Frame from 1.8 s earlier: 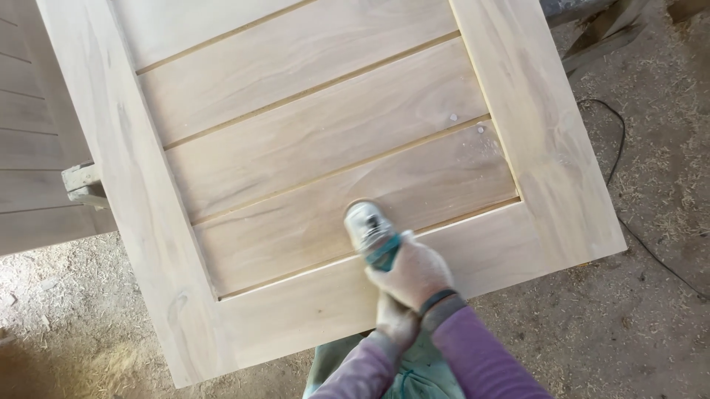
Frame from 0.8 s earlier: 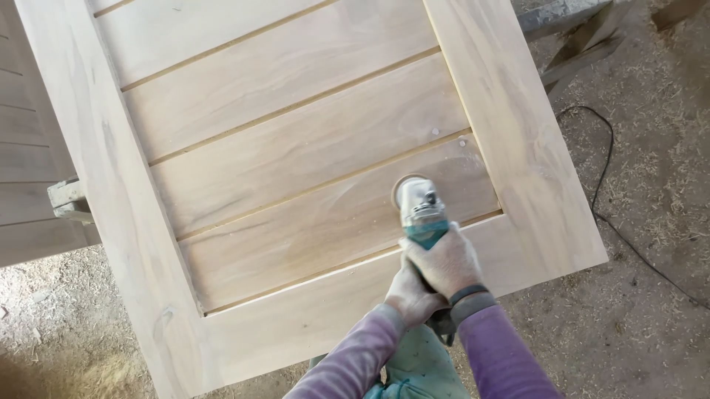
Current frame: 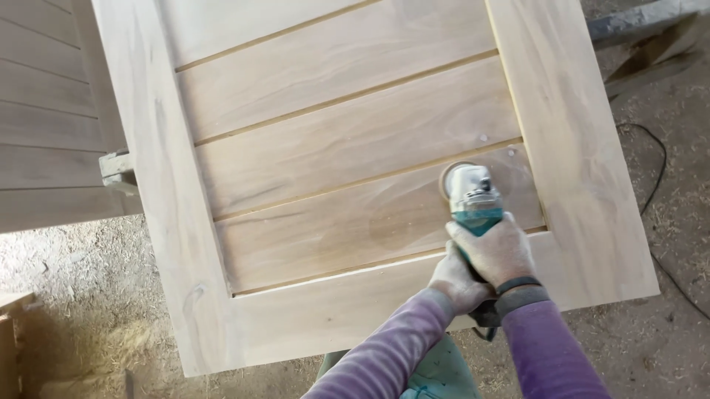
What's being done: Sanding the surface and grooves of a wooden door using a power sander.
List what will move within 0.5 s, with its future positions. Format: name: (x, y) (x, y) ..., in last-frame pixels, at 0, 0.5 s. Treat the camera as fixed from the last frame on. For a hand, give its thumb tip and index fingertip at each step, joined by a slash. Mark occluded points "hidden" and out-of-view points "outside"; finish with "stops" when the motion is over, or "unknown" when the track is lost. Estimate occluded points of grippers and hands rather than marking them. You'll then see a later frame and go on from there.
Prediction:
teal and silver power sander: (475, 205) (306, 251)
left hand: (504, 292)/(462, 242) (362, 302)/(346, 275)
right hand: (451, 228)/(487, 223) (304, 279)/(335, 256)

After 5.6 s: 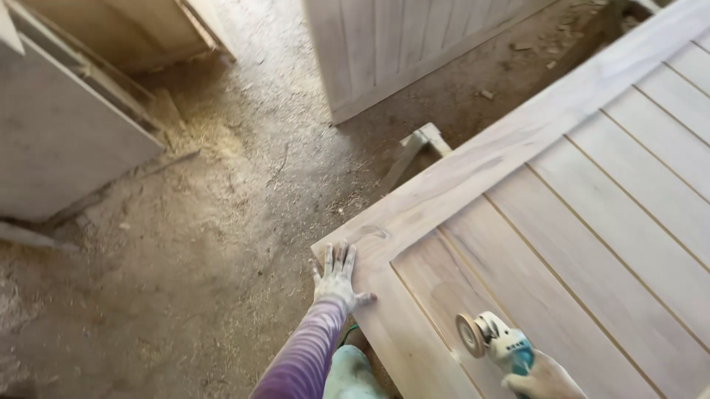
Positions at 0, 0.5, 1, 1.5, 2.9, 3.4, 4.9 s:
teal and silver power sander: hidden (450, 284) (435, 276) (432, 274) (505, 319) (521, 347) (455, 293)
left hand: (376, 300)/(354, 246) (369, 285)/(343, 223) (367, 283)/(342, 223) (367, 282)/(342, 221) (394, 260)/(404, 258) (396, 264)/(406, 261) (372, 229)/(353, 219)

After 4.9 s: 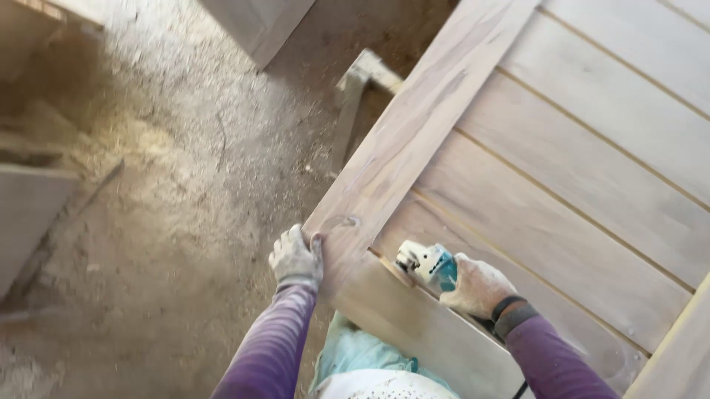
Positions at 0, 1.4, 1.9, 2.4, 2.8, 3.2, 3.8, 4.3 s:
teal and silver power sander: (436, 267) (456, 276) (491, 308) (417, 254) (486, 302) (566, 368) outside outside
left hand: (320, 233)/(296, 226) (322, 228)/(302, 222) (339, 223)/(310, 204) (343, 220)/(312, 201) (346, 222)/(318, 203) (414, 286)/(406, 274) (448, 317)/(438, 307) (447, 319)/(438, 308)
right hand: (448, 295)/(457, 273) (472, 306)/(483, 282) (506, 337)/(515, 311) (433, 283)/(443, 261) (501, 334)/(510, 304) outside/(591, 370) outside outside

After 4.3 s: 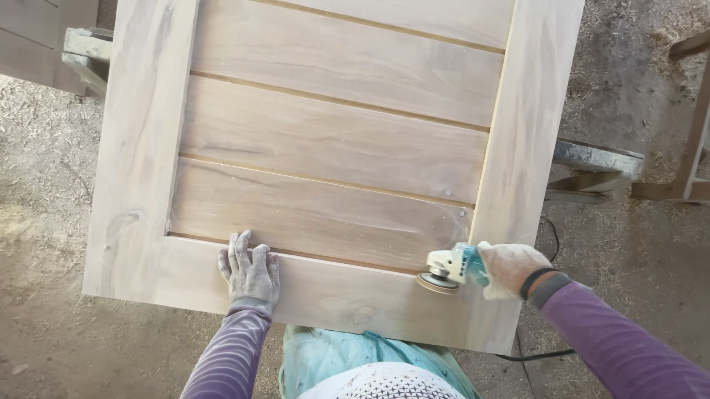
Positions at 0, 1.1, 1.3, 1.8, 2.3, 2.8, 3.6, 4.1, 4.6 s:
teal and silver power sander: (464, 264) (403, 253) (355, 242) (290, 226) (426, 255) (456, 262) (418, 244) (484, 363) outside
left hand: (275, 256)/(267, 250) (265, 253)/(256, 246) (240, 251)/(228, 241) (186, 249)/(176, 233) (259, 251)/(254, 235) (264, 252)/(258, 243) (279, 270)/(277, 252) (260, 302)/(262, 268) (178, 284)/(146, 252)
right hand: (490, 288)/(489, 258) (425, 278)/(427, 246) (377, 264)/(379, 235) (313, 248)/(317, 219) (450, 276)/(449, 247) (486, 284)/(483, 258) (409, 276)/(417, 250) (478, 374)/(474, 350) outside/(494, 386)

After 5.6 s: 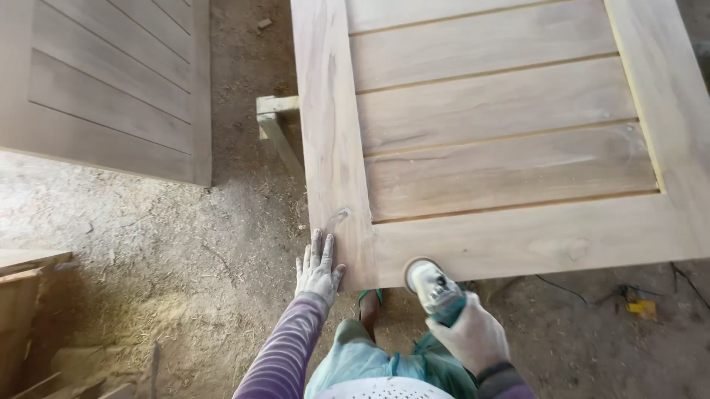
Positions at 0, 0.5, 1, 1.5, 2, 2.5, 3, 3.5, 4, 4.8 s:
teal and silver power sander: (442, 299) (495, 290) (398, 289) (438, 291) (452, 283) (417, 300) (480, 292) (570, 288) (515, 286) (455, 277)
right hand: (432, 321)/(462, 304) (472, 307)/(507, 304) (390, 310)/(421, 294) (427, 314)/(456, 298) (438, 302)/(470, 294) (413, 326)/(439, 303) (470, 317)/(501, 302) (545, 304)/(581, 302) (497, 302)/(531, 303) (447, 299)/(477, 289)

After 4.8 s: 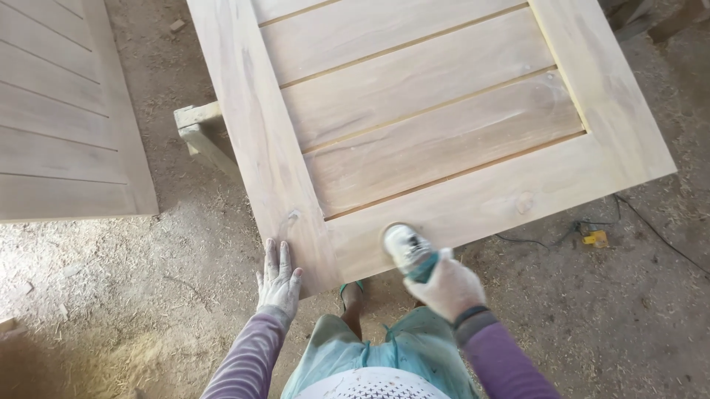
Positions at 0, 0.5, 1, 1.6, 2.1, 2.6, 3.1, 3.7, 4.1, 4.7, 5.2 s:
teal and silver power sander: (415, 257) (426, 246) (362, 256) (428, 242) (496, 224) (361, 249) (376, 237) (437, 224) (493, 207) (576, 175) (638, 153)
left hand: (298, 269)/(282, 242) (296, 268)/(283, 241) (292, 267)/(283, 241) (295, 268)/(284, 242) (298, 268)/(285, 242) (296, 267)/(284, 242) (300, 269)/(285, 243) (345, 254)/(331, 218) (364, 244)/(341, 213) (369, 233)/(344, 205) (370, 231)/(346, 203)
right hand: (411, 280)/(438, 264) (417, 268)/(445, 258) (361, 279)/(386, 257) (419, 267)/(451, 250) (475, 241)/(511, 245) (361, 270)/(389, 254) (369, 261)/(399, 244) (426, 248)/(463, 233) (480, 231)/(518, 221) (562, 193)/(595, 187) (611, 169)/(630, 177)

